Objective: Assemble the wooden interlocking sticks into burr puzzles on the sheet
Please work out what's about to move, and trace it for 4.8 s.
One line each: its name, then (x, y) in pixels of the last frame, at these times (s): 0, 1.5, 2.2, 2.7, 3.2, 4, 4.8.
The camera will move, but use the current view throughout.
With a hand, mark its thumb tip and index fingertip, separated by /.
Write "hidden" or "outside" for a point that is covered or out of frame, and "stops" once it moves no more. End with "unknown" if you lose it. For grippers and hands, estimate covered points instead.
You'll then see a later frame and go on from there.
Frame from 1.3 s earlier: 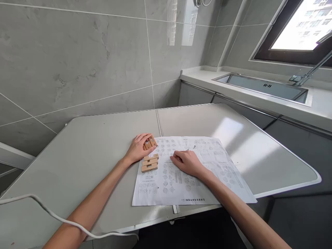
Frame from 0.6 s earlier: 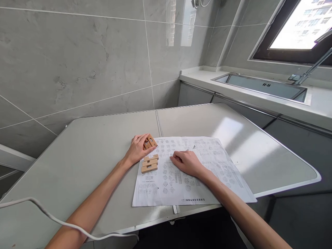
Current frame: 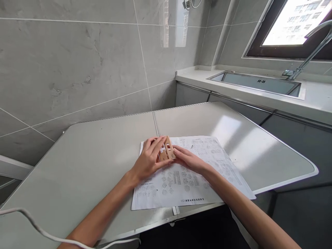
flat slotted wooden piece: (162, 154) (167, 146) (178, 156) (177, 154) (178, 156) (178, 156) (175, 157)
flat slotted wooden piece: (167, 150) (183, 148) (185, 142) (186, 143) (189, 143) (182, 148) (179, 147)
flat slotted wooden piece: (170, 147) (188, 151) (185, 157) (183, 162) stops
left hand: (172, 162)/(168, 136) (170, 150)/(172, 147) (178, 157)/(178, 162) (177, 156)/(178, 161) (178, 156)/(180, 161) (178, 159)/(180, 161) (179, 160)/(181, 163)
right hand: (172, 149)/(165, 149) (182, 138)/(177, 144) (180, 140)/(177, 142) (182, 141)/(179, 142) (187, 136)/(180, 138) (185, 140)/(171, 141) (179, 145)/(172, 142)

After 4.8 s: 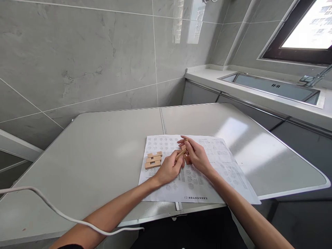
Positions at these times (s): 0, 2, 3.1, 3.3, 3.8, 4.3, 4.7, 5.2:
flat slotted wooden piece: (181, 153) (179, 143) (176, 142) (175, 142) (176, 142) (181, 143) (178, 143) (175, 140)
flat slotted wooden piece: (186, 144) (175, 145) (174, 146) (174, 145) (176, 145) (180, 148) (179, 146) (175, 144)
flat slotted wooden piece: (187, 160) (187, 160) (187, 160) (187, 160) (187, 160) (187, 158) (194, 139) (188, 140)
left hand: (185, 156)/(186, 159) (179, 149)/(177, 155) (177, 147)/(177, 153) (177, 147)/(176, 153) (177, 147)/(178, 150) (182, 150)/(184, 152) (180, 150)/(184, 153) (178, 147)/(180, 152)
right hand: (186, 142)/(179, 138) (180, 152)/(173, 141) (182, 150)/(176, 148) (181, 151)/(179, 147) (184, 149)/(189, 150) (182, 147)/(187, 154) (198, 134)/(200, 143) (193, 140)/(195, 146)

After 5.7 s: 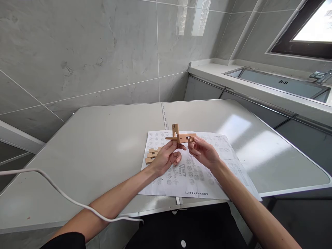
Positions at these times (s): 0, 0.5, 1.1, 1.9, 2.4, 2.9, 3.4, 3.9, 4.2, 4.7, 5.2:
flat slotted wooden piece: (176, 134) (175, 134) (177, 138) (181, 142) (184, 144) (209, 126) (222, 133) (224, 135) stops
flat slotted wooden piece: (173, 138) (173, 139) (175, 146) (186, 149) (188, 149) (207, 124) (228, 135) stops
flat slotted wooden piece: (187, 138) (186, 138) (184, 143) (180, 152) (182, 152) (209, 131) (219, 135) stops
thick notched wooden stick: (155, 150) (155, 150) (155, 150) (155, 150) (155, 150) (155, 150) (155, 150) (155, 150) (155, 150) (157, 148) (163, 157)
left hand: (178, 142)/(183, 144) (179, 143)/(184, 143) (187, 150)/(187, 158) (190, 154)/(192, 160) (193, 157)/(184, 172) (193, 159)/(195, 168) (194, 160)/(195, 169) (195, 161)/(195, 170) (194, 166)/(194, 172) (154, 144)/(154, 145) (159, 154)/(160, 151)
right hand: (192, 138)/(192, 144) (192, 138)/(189, 143) (187, 141)/(189, 148) (186, 144)/(189, 149) (187, 148)/(190, 149) (210, 132)/(215, 132) (215, 131)/(220, 136) (206, 130)/(210, 136) (190, 136)/(193, 141) (191, 157)/(191, 162) (188, 171)/(186, 171)

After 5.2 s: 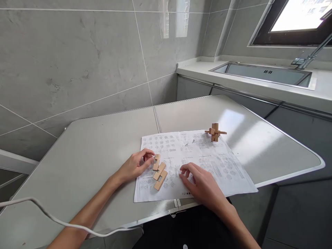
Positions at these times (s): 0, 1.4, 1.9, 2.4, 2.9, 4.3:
thick notched wooden stick: (156, 163) (170, 163) (169, 163) (171, 164) (173, 161) (172, 161)
thick notched wooden stick: (160, 171) (185, 163) (184, 164) (185, 162) (181, 162) (178, 157)
thick notched wooden stick: (161, 181) (190, 170) (187, 169) (184, 169) (172, 179) (179, 165)
left hand: (153, 159)/(155, 157) (172, 177)/(173, 156) (172, 174)/(171, 154) (177, 178)/(173, 154) (175, 173)/(169, 150) (175, 167)/(176, 164)
right hand: (183, 174)/(181, 173) (189, 176)/(188, 156) (185, 178)/(186, 158) (183, 176)/(184, 157) (171, 192)/(169, 166) (177, 168)/(179, 168)

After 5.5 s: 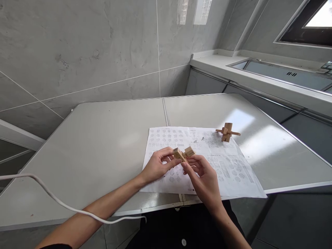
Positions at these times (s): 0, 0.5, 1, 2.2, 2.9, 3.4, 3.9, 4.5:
thick notched wooden stick: (178, 154) (178, 154) (175, 152) (177, 170) (182, 170) (181, 170) (184, 175) (187, 173)
thick notched wooden stick: (188, 151) (185, 157) (183, 149) (174, 168) (176, 164) (176, 162) (178, 169) (182, 168)
thick notched wooden stick: (186, 158) (190, 158) (192, 160) (183, 167) (181, 162) (180, 160) (185, 168) (189, 166)
left hand: (184, 160)/(181, 163) (183, 160)/(181, 165) (177, 150)/(179, 156) (179, 155)/(182, 167) (190, 178)/(184, 168) (188, 182)/(188, 160) (189, 191)/(184, 165) (188, 187)/(187, 158)
right hand: (184, 162)/(185, 161) (182, 163)/(186, 161) (197, 161)/(199, 157) (188, 169)/(178, 161) (184, 170)/(179, 160) (190, 170)/(186, 159) (189, 167)/(195, 181) (193, 162)/(199, 182)

